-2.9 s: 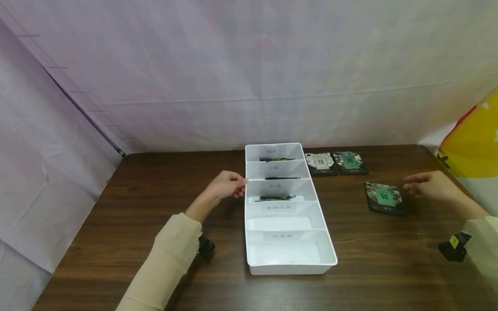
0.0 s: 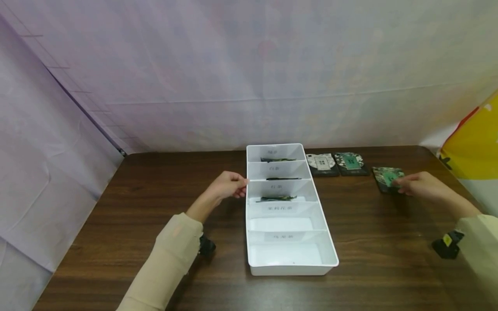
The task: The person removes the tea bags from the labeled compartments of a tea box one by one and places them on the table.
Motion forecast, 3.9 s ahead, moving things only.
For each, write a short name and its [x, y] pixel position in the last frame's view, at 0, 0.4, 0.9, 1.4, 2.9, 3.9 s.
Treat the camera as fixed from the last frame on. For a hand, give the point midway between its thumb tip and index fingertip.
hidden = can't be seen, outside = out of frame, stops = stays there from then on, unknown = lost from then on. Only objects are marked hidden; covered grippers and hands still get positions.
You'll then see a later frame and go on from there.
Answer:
green and black tea bag packet: [389, 179] [385, 173] [382, 166] stops
right hand: [399, 180] [396, 175] [391, 168] [388, 165] [380, 152] unknown

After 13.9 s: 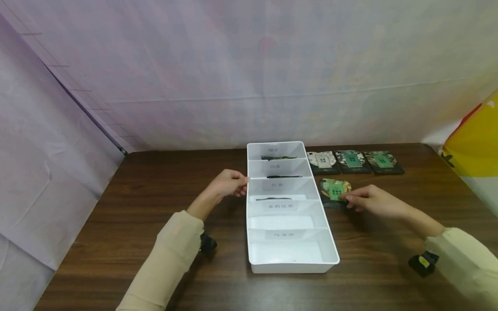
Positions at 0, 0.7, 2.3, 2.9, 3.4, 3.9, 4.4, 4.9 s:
right hand: [348, 197] [346, 191] [344, 170] [326, 170] [308, 186] [300, 197] [299, 201] [299, 202]

